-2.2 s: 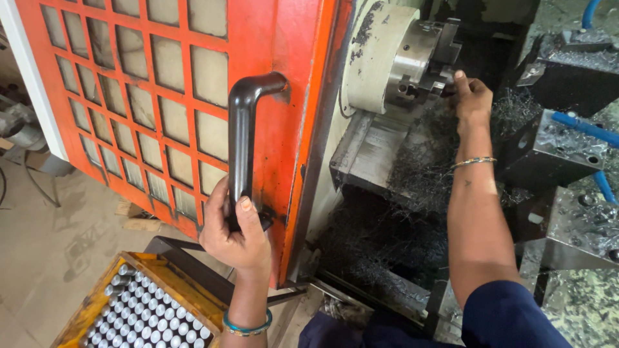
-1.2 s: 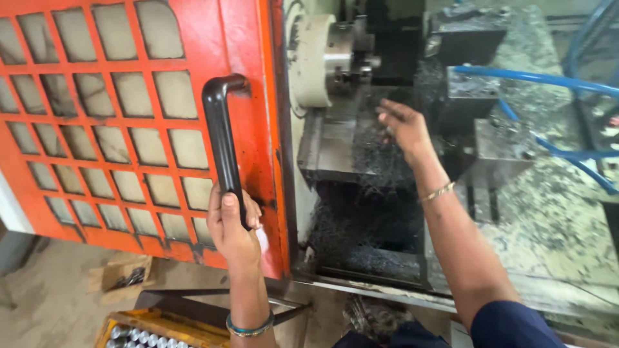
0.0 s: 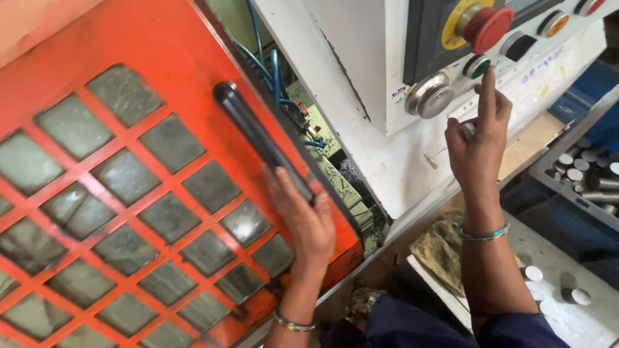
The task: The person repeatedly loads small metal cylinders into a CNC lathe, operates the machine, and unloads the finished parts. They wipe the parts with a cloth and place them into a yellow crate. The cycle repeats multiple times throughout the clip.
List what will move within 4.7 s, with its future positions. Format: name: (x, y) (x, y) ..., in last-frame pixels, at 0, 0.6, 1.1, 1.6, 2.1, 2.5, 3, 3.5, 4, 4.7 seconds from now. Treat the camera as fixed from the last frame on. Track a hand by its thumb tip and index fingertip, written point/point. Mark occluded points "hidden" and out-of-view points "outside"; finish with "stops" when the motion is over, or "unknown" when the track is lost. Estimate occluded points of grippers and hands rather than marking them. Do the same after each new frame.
orange sliding lathe door: (131, 213) (148, 195) outside stops
machined metal cylinder: (468, 130) (476, 123) (394, 211) (310, 303) outside outside outside outside outside outside
left hand: (322, 191)/(276, 170) (377, 206)/(342, 168) (404, 234)/(395, 209) (328, 308)/(308, 286) outside outside outside outside outside outside
right hand: (456, 123)/(492, 72) (464, 119)/(485, 69) (406, 192)/(397, 164) (307, 307)/(283, 293) outside outside outside outside outside outside

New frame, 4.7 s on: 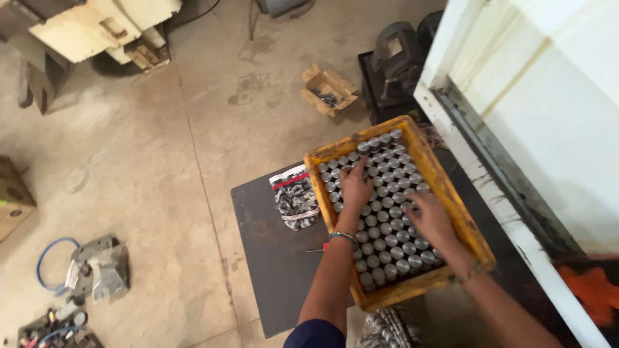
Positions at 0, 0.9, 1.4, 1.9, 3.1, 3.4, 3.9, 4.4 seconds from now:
left hand: (368, 177)/(367, 154) (456, 230)/(462, 215) outside outside outside outside outside outside
right hand: (404, 208)/(404, 194) outside unknown

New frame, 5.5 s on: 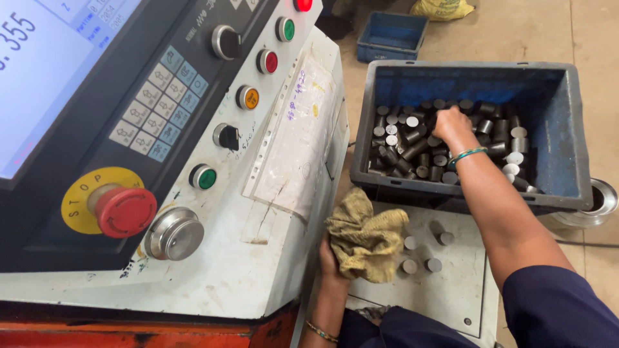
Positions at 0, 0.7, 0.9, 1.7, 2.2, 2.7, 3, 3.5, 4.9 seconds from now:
stained yellow cloth: (366, 237) (367, 241) (363, 239) (368, 246) (347, 241) (361, 237) (365, 235) (376, 235) (405, 280)
small metal cylinder: hidden hidden hidden (387, 241) (386, 239) (401, 246) stops
left hand: (327, 226)/(348, 215) (352, 215)/(363, 205) (347, 216)/(356, 207) (355, 222)/(354, 215) (329, 225)/(322, 215) (338, 223)/(339, 209) (342, 221)/(344, 207) (347, 221)/(367, 209) (396, 253)/(406, 246)
right hand: (433, 129)/(438, 117) (372, 236)/(363, 211) (371, 245)/(360, 215) (376, 245)/(376, 222) (389, 238)/(388, 231) (465, 141)/(461, 135) (472, 143)/(468, 135) (441, 180)/(437, 163) (427, 279)/(424, 262)

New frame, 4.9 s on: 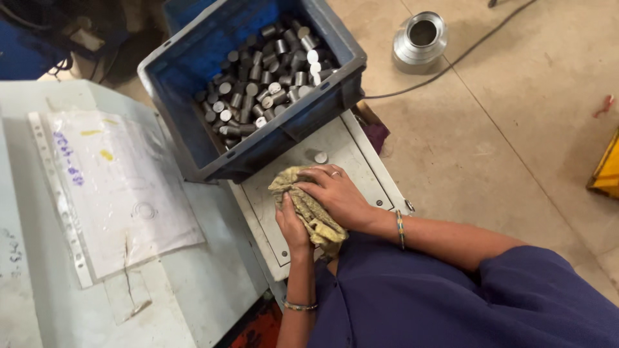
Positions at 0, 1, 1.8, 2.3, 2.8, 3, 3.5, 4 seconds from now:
stained yellow cloth: (308, 208) (318, 213) (268, 220) (260, 221) (262, 219) (266, 214) (290, 230) (296, 218)
small metal cylinder: hidden (316, 207) (336, 199) stops
small metal cylinder: hidden hidden hidden hidden (285, 30) (254, 91) (257, 144) (260, 201)
left hand: (287, 194)/(293, 181) (299, 189)/(308, 189) (233, 224)/(242, 212) (228, 242)/(232, 228) (228, 242)/(233, 221) (229, 232)/(240, 207) (247, 221)/(259, 207) (263, 212)/(261, 201)
right hand: (315, 195)/(303, 185) (327, 213)/(312, 195) (345, 201)/(333, 191) (305, 37)/(305, 31) (289, 38)/(289, 19) (267, 103)/(264, 86) (276, 219)/(247, 210) (266, 202)/(250, 193)

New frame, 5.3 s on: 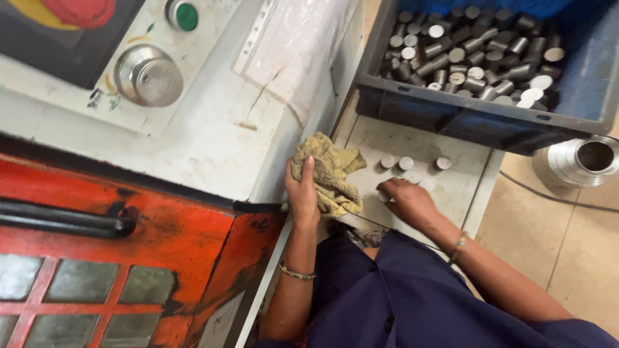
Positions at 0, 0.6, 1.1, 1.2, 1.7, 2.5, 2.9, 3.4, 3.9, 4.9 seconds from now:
orange sliding lathe door: (87, 276) (87, 276) (87, 276) (87, 276) (87, 276) (87, 276) (87, 276) (87, 276) (87, 276) outside
stained yellow cloth: (329, 176) (335, 176) (340, 176) (342, 172) (385, 168) (379, 179) (373, 186) (368, 177) (341, 161) (341, 161)
small metal cylinder: hidden hidden (514, 50) (514, 48) (382, 127) (371, 142) (365, 148) (371, 158) (384, 151) (273, 281)
left hand: (310, 159)/(306, 151) (313, 167)/(311, 156) (322, 163)/(322, 151) (325, 160)/(324, 149) (359, 138)/(362, 123) (336, 146)/(354, 134) (349, 148)/(358, 136) (336, 152)/(339, 143) (311, 163)/(293, 146) (89, 213)/(96, 190)
right hand: (388, 199)/(381, 188) (506, 67)/(517, 53) (507, 73)/(513, 59) (504, 70)/(513, 58) (377, 139)/(385, 116) (378, 158)/(372, 124) (373, 171)/(361, 130) (378, 165)/(373, 147) (398, 154)/(381, 132) (284, 291)/(274, 272)

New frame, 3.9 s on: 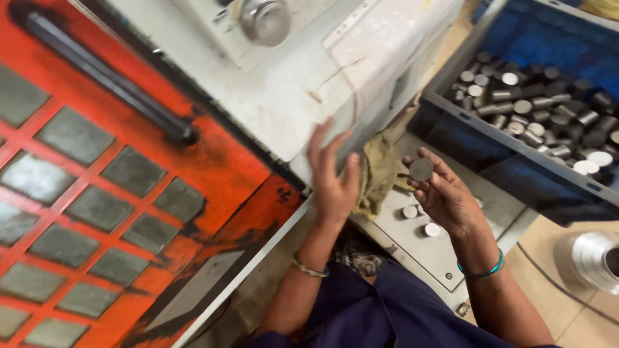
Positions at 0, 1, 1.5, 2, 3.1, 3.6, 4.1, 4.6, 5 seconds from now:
orange sliding lathe door: (77, 198) outside outside outside outside stops
small metal cylinder: hidden hidden hidden outside (59, 152) hidden hidden hidden hidden
small metal cylinder: (421, 170) (280, 247) (168, 260) (76, 188) (55, 145) (44, 143) stops
left hand: (353, 154)/(343, 132) (154, 123)/(165, 108) outside outside outside outside outside outside outside
right hand: (434, 176)/(424, 153) (286, 260)/(284, 239) (176, 261)/(170, 252) (71, 185)/(66, 178) (51, 130)/(44, 135) (38, 139)/(44, 138) (37, 138)/(44, 135) (32, 135)/(51, 139) (37, 135)/(53, 140)

